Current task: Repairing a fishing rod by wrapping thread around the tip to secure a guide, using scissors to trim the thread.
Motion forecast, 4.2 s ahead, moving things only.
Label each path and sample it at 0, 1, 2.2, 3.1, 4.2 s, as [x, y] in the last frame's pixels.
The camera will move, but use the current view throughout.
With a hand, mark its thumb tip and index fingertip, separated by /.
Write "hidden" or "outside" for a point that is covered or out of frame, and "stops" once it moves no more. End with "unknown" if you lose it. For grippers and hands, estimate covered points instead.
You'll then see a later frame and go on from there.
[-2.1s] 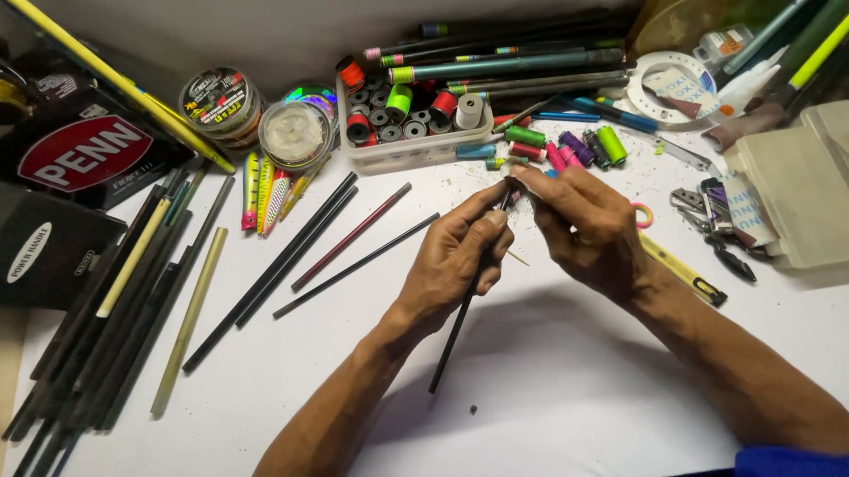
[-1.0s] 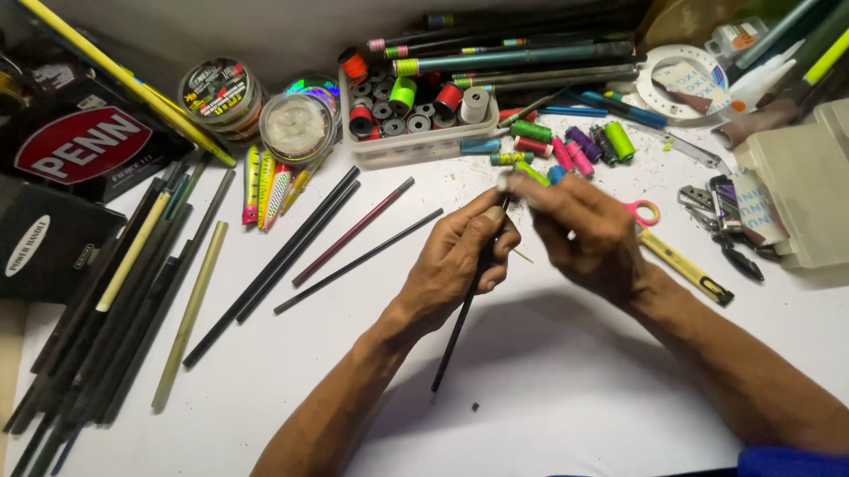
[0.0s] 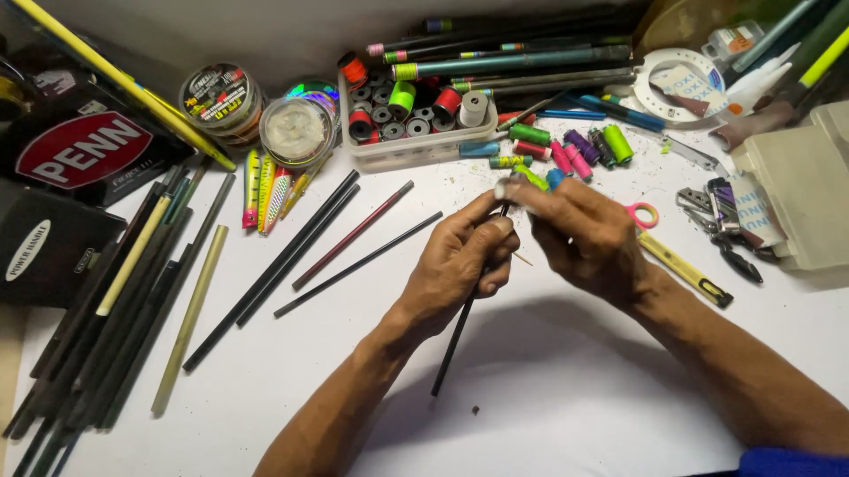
short black rod section: [471, 295] [471, 299] [515, 194] [498, 265] [543, 261]
piece of sandpaper with printed backing: [508, 189] [505, 193] [533, 155] [602, 193] [643, 217]
left hand: [504, 219]/[526, 183] [498, 223]/[527, 185] [502, 206]/[518, 225] [507, 208]/[535, 172] [543, 201]/[541, 194]
right hand: [532, 201]/[508, 190] [524, 216]/[503, 204] [553, 185]/[530, 162] [601, 196]/[623, 172] [530, 267]/[526, 293]

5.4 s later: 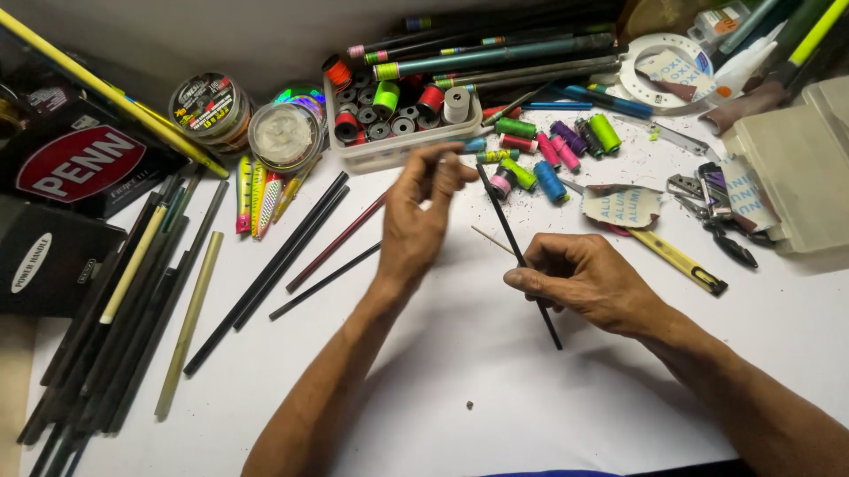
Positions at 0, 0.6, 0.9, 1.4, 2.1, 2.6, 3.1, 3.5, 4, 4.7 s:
short black rod section: [519, 257] [514, 263] [502, 284] [504, 260] [496, 294] [465, 249] stops
thin black rod section: [348, 265] [348, 265] [348, 265] [357, 273] [451, 233] [447, 242] [440, 238] [436, 240] [430, 249] [426, 245]
yellow utility knife: [671, 253] [671, 253] [671, 253] [671, 253] [671, 253] [663, 250] [655, 247] [657, 247] [663, 200] [497, 169]
left hand: [456, 160]/[464, 150] [509, 223]/[503, 212] [407, 166]/[417, 167] [411, 228]/[411, 218] [478, 150]/[497, 149] [470, 152]/[497, 156] [467, 163]/[492, 151] [474, 164]/[489, 152] [471, 165]/[497, 166] [468, 164]/[483, 195]
right hand: [507, 280]/[525, 290] [504, 282]/[521, 290] [492, 308]/[511, 312] [498, 275]/[504, 257] [466, 251]/[466, 239] [522, 159]/[522, 156] [644, 268]/[666, 250] [657, 261]/[671, 238] [674, 172]/[635, 185] [511, 180]/[500, 147]

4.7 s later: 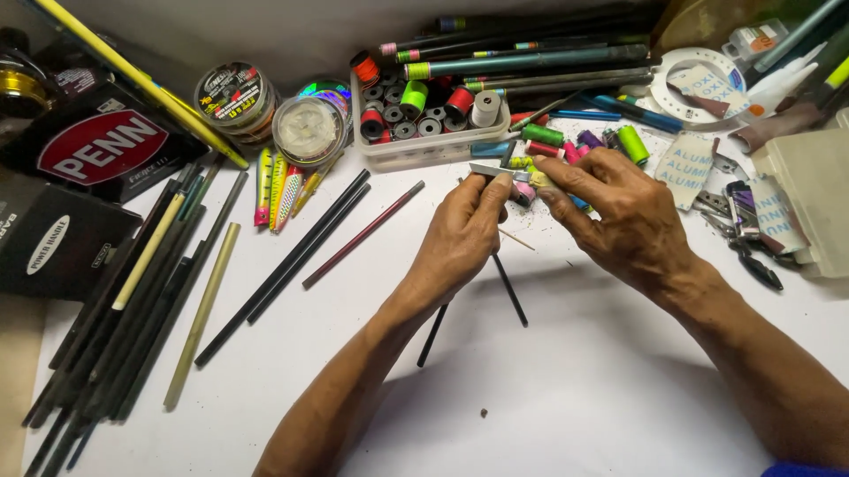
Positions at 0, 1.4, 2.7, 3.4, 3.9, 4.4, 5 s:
thin black rod section: [466, 253] [477, 249] [483, 260] stops
yellow utility knife: [544, 180] [555, 170] [551, 185] [554, 183] [558, 179] [585, 158] [564, 179]
left hand: [507, 172]/[518, 204] [516, 173]/[498, 216] [524, 181]/[506, 226] [521, 181]/[530, 215] [523, 182]/[508, 222] [515, 190]/[540, 203] [520, 187]/[540, 213]
right hand: [546, 190]/[538, 157] [554, 185]/[545, 146] [554, 195]/[538, 163] [554, 194]/[542, 161] [552, 189]/[545, 157] [580, 171]/[574, 135] [559, 193]/[554, 159]

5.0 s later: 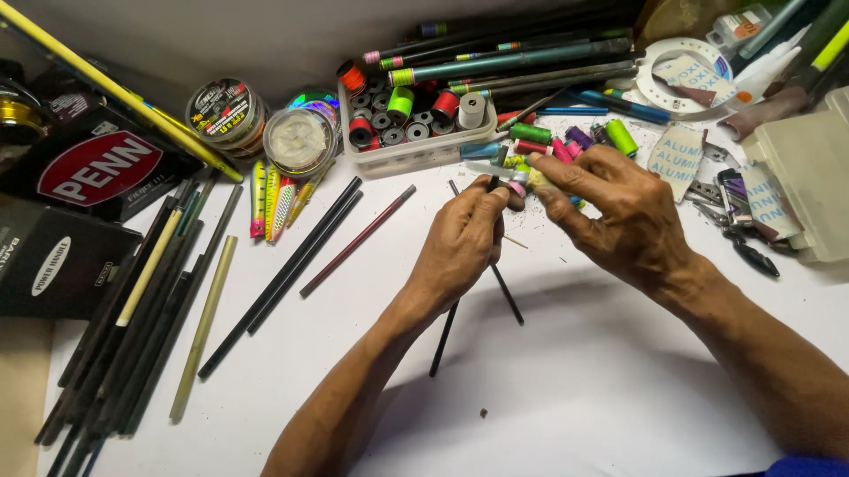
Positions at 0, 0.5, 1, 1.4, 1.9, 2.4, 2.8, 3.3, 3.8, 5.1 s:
yellow utility knife: [539, 179] [530, 183] [531, 184] [531, 185] [537, 183] [556, 156] [530, 186] [532, 186] [552, 164] [531, 186]
left hand: [502, 188]/[525, 213] [504, 181]/[511, 219] [510, 183]/[505, 225] [506, 192]/[487, 230] [500, 196]/[488, 217] [513, 185]/[490, 222] [500, 197]/[506, 217] [514, 190]/[502, 230] [505, 199]/[497, 212] [515, 190]/[523, 213]
right hand: [542, 191]/[536, 158] [534, 190]/[527, 160] [537, 194]/[528, 163] [537, 196]/[528, 165] [540, 195]/[533, 161] [561, 169]/[552, 133] [536, 196]/[525, 168] [538, 195]/[528, 166] [555, 178]/[548, 143] [536, 197]/[524, 168]

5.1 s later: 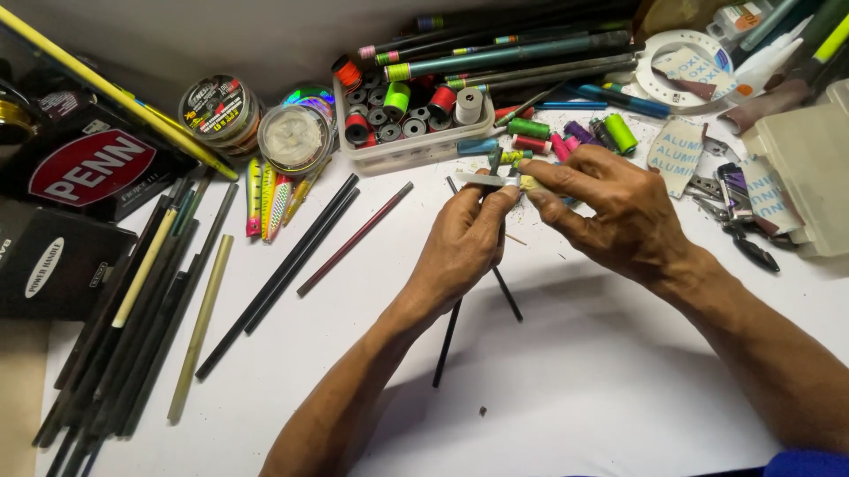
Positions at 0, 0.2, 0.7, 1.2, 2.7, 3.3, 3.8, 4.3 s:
yellow utility knife: [531, 183] [546, 157] [535, 174] [541, 167] [539, 178] [540, 177] [558, 151] [537, 181]
left hand: [514, 187]/[522, 210] [516, 182]/[523, 206] [517, 177]/[510, 218] [518, 180]/[508, 221] [504, 189]/[515, 197] [499, 189]/[515, 188] [499, 187]/[523, 184] [504, 186]/[513, 209]
right hand: [535, 194]/[524, 164] [549, 170]/[541, 135] [537, 186]/[531, 155] [546, 179]/[537, 147] [541, 191]/[536, 161] [542, 188]/[535, 160] [560, 164]/[558, 137] [540, 194]/[533, 166]

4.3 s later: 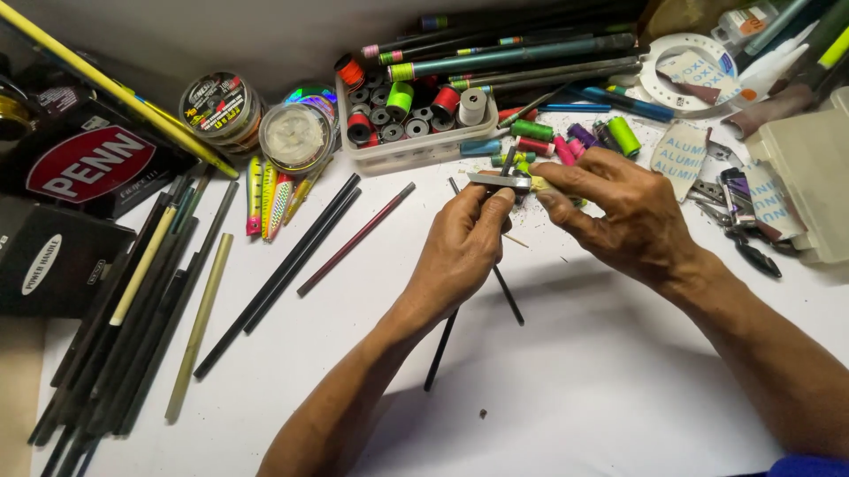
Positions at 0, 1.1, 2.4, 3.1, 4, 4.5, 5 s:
yellow utility knife: [541, 184] [562, 160] [569, 152] [552, 177] [558, 166] [564, 152] [545, 181]
left hand: [508, 189]/[516, 212] [506, 188]/[526, 204] [500, 189]/[524, 194] [510, 189]/[531, 182] [498, 181]/[519, 191] [498, 184]/[523, 186] [503, 183]/[509, 209]
right hand: [544, 197]/[537, 168] [563, 173]/[557, 144] [570, 170]/[568, 142] [555, 192]/[543, 162] [560, 185]/[556, 156] [568, 168]/[565, 144] [548, 194]/[539, 164]

